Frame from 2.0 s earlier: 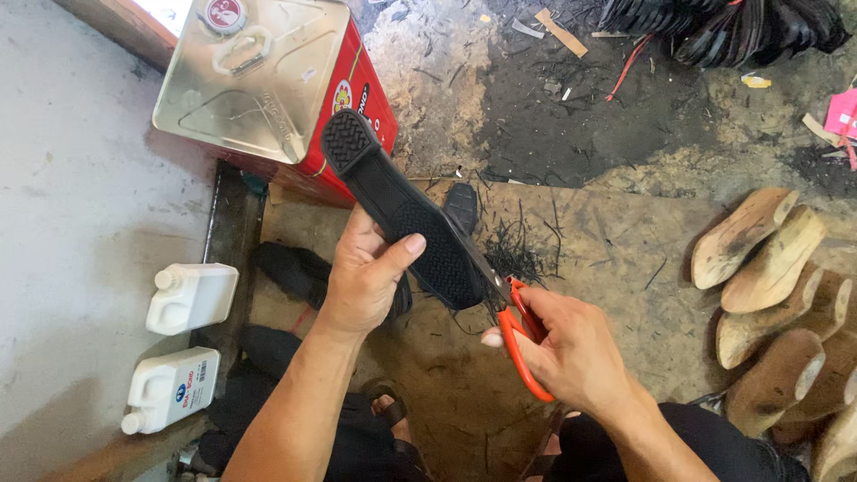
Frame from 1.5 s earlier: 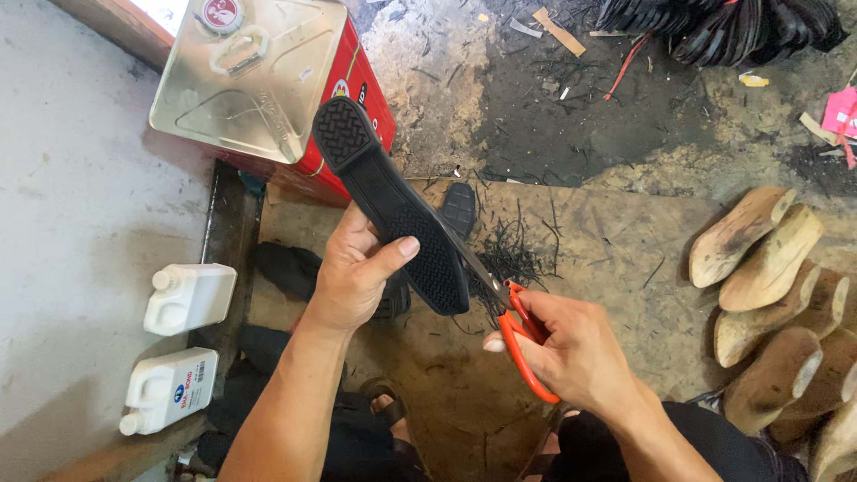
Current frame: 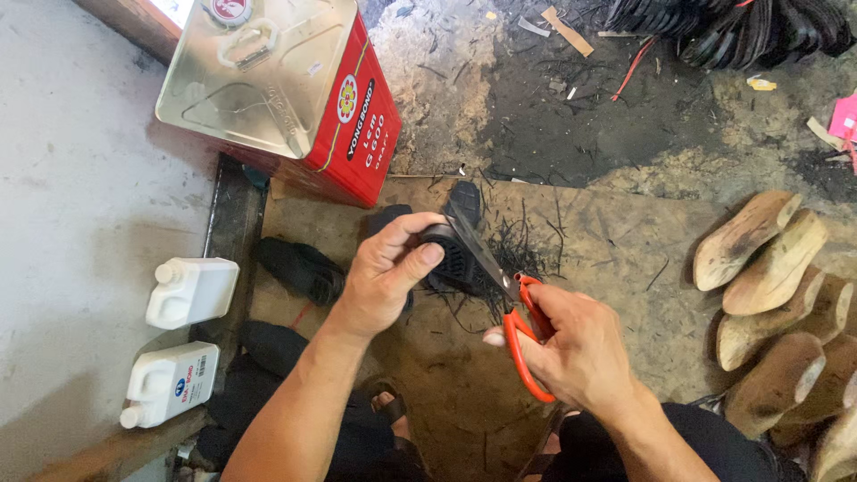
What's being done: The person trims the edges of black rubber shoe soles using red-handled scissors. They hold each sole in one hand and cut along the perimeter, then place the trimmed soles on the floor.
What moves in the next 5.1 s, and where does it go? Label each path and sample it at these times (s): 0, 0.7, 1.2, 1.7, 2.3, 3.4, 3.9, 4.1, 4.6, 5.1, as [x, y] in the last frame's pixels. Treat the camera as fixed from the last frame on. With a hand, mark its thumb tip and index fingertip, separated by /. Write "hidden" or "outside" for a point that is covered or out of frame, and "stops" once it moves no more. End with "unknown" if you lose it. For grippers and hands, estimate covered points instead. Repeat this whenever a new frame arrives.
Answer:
red-handled scissors: [513, 293] [520, 302] [518, 281] [510, 285] [512, 287] [564, 278] [583, 331] [569, 302] [551, 323] [556, 310]
black rubber shoe sole: [450, 257] [413, 259] [398, 337] [404, 320] [394, 326] [394, 253] [391, 267] stops
black rubber shoe sole: [463, 209] [463, 209] [463, 209] [463, 209] [463, 209] [463, 209] [463, 209] [463, 209] [507, 231] [529, 251]
left hand: [438, 251]/[445, 224] [414, 254]/[408, 223] [367, 208]/[425, 196] [400, 221]/[462, 224] [406, 225]/[458, 254] [407, 308]/[391, 281] [455, 283]/[437, 266] [471, 280]/[449, 258] [482, 246]/[480, 239] [493, 277]/[494, 254]
right hand: [489, 339]/[542, 324] [512, 346]/[555, 332] [503, 319]/[550, 313] [497, 326]/[535, 297] [501, 328]/[538, 306] [540, 315]/[594, 320] [585, 371]/[621, 354] [578, 338]/[593, 307] [551, 340]/[560, 343] [546, 329]/[557, 313]

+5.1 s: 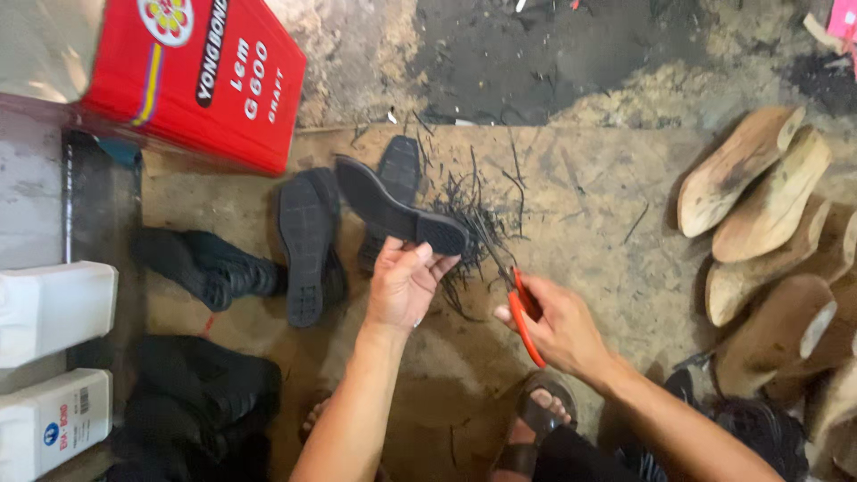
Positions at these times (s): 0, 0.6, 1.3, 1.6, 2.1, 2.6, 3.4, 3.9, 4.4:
red-handled scissors: [513, 283] [523, 307] [514, 331] [510, 329] [508, 331] [506, 335] [509, 332] [508, 326] [517, 318]
left hand: [424, 249]/[424, 218] [439, 279]/[439, 236] [407, 276]/[403, 251] [440, 289]/[437, 256] [431, 282]/[431, 258] [426, 280]/[424, 258] [443, 284]/[444, 266] [453, 285]/[456, 269] [438, 272]/[446, 255]
right hand: [501, 310]/[515, 286] [514, 344]/[540, 324] [512, 370]/[530, 345] [504, 363]/[528, 348] [502, 366]/[521, 352] [506, 371]/[515, 350] [500, 360]/[503, 344] [506, 352]/[498, 334] [515, 343]/[507, 336]

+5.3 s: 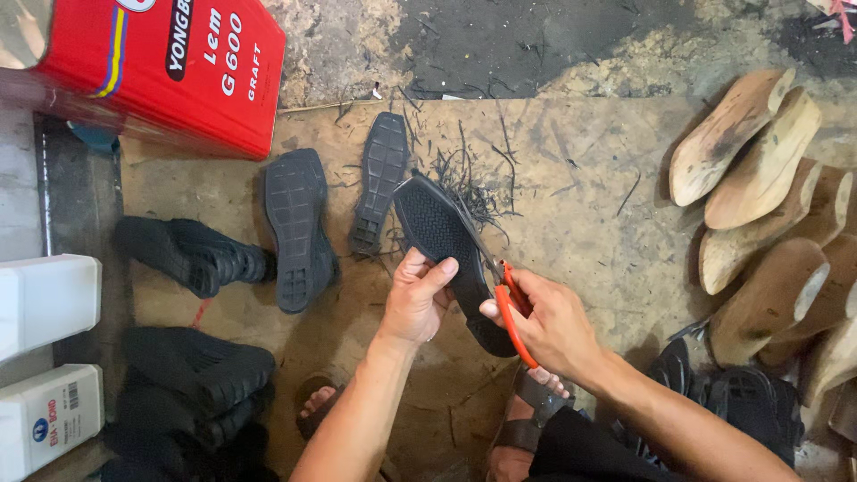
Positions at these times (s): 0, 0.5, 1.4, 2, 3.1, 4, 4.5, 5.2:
red-handled scissors: [498, 277] [504, 290] [510, 283] [518, 292] [527, 306] [527, 305] [526, 291] [513, 299]
black rubber shoe sole: [453, 257] [442, 251] [453, 259] [439, 256] [442, 272] [436, 287] [430, 265] [442, 270]
left hand: [450, 265]/[451, 244] [422, 250]/[432, 228] [436, 254]/[445, 234] [422, 247]/[436, 233] [428, 263]/[439, 246] [427, 279]/[440, 266] [411, 255]/[418, 239] [423, 262]/[430, 246]
right hand: [486, 305]/[503, 292] [497, 324]/[518, 315] [498, 318]/[527, 307] [509, 327]/[531, 313] [520, 342]/[544, 325] [528, 353]/[563, 327] [516, 330]/[539, 304] [505, 341]/[531, 316]

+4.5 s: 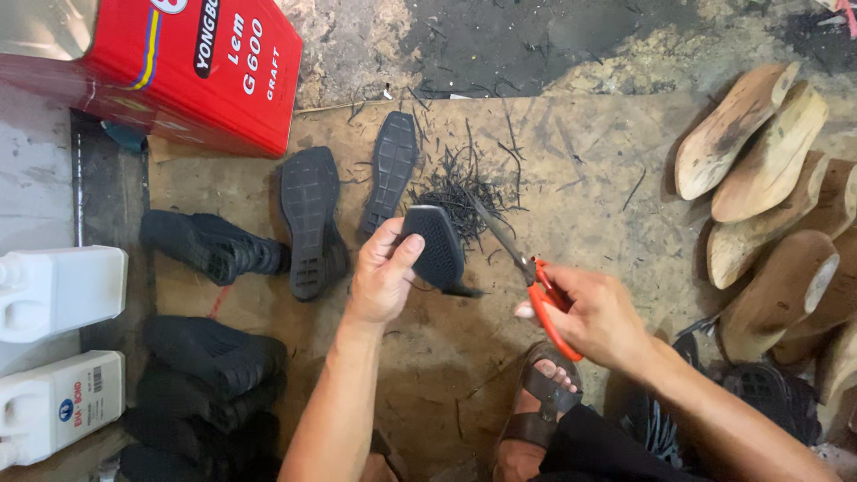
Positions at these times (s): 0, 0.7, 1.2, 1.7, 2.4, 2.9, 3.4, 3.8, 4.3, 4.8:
red-handled scissors: [529, 273] [516, 281] [537, 271] [579, 240] [516, 284] stops
black rubber shoe sole: [437, 249] [448, 254] [467, 274] [516, 257] [396, 217] [394, 217] [399, 217] [415, 224] [419, 225] [423, 232]
left hand: [418, 239]/[425, 224] [429, 246]/[436, 231] [457, 269]/[467, 253] [498, 289]/[532, 298] [410, 233]/[399, 198] [407, 235]/[396, 198] [412, 238]/[401, 203] [429, 249]/[423, 218] [434, 255]/[431, 220] [421, 248]/[423, 222]
right hand: [519, 311]/[542, 287] [508, 320]/[535, 298] [525, 312]/[543, 295] [540, 285]/[548, 267] [509, 329]/[525, 279] [512, 325]/[540, 308] [508, 325]/[539, 305] [512, 324]/[545, 313] [511, 325]/[539, 301] [507, 328]/[536, 308]

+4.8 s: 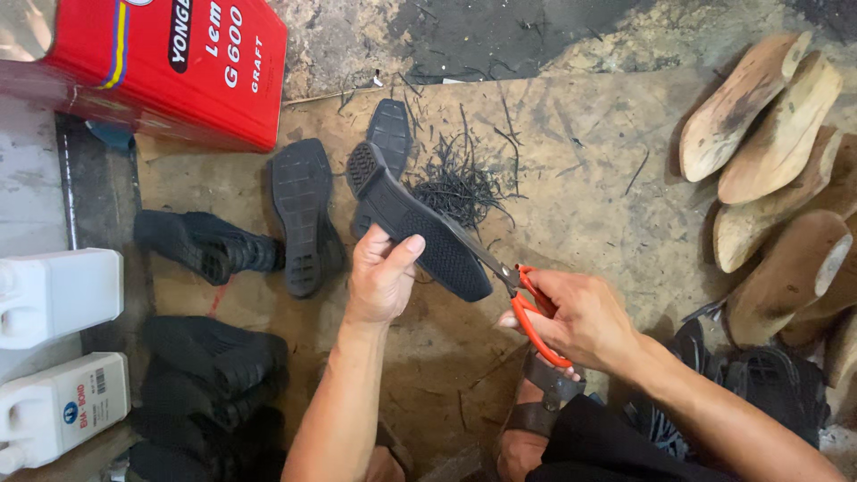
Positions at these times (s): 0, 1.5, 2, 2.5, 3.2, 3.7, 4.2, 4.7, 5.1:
red-handled scissors: [513, 280] [515, 267] [519, 268] [531, 278] [533, 263] [522, 254] [529, 256] [533, 255] [541, 256]
black rubber shoe sole: [416, 225] [436, 228] [469, 266] [441, 251] [419, 234] [437, 266] [443, 285] [433, 292] [427, 300]
left hand: [415, 241]/[416, 215] [414, 233]/[421, 206] [457, 258]/[468, 237] [432, 258]/[439, 215] [434, 265]/[423, 203] [395, 222]/[447, 207] [424, 222]/[477, 249] [424, 223]/[474, 236] [426, 228]/[465, 263]
right hand: [505, 322]/[535, 300] [506, 306]/[535, 287] [507, 312]/[533, 275] [533, 319]/[570, 299] [530, 303]/[552, 288] [519, 293]/[544, 255] [526, 296]/[557, 265] [535, 297]/[559, 255] [548, 299]/[567, 257]

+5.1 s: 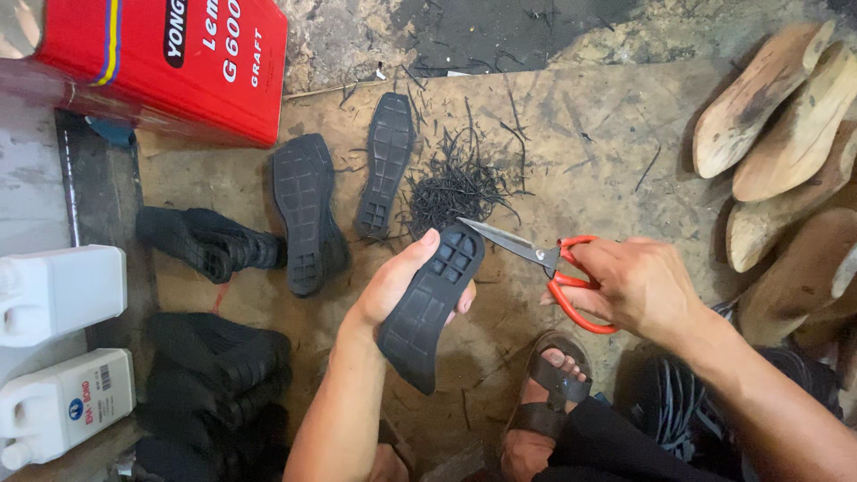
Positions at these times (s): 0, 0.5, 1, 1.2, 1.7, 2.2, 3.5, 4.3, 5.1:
red-handled scissors: [549, 258] [549, 251] [543, 250] [543, 252] [542, 264] [540, 259] [527, 290] [524, 292] [537, 270]
black rubber shoe sole: [431, 305] [402, 239] [298, 214] stops
black rubber shoe sole: [386, 163] [386, 163] [386, 163] [386, 163] [386, 163] [409, 163] [429, 209] [448, 222] [467, 232]
left hand: [430, 229]/[470, 266] [388, 215]/[359, 179] [318, 257]/[285, 226] [338, 252]/[298, 213] [394, 213]/[362, 170] [427, 224]/[429, 196] [454, 243]/[452, 218] [461, 239]/[459, 216] [476, 249]/[475, 224]
right hand: [555, 303]/[576, 259] [553, 293]/[580, 262] [552, 288]/[582, 266] [550, 288]/[576, 262] [548, 300]/[580, 281] [539, 298]/[567, 277] [527, 327]/[527, 315] [522, 325]/[518, 317] [537, 296]/[525, 291]

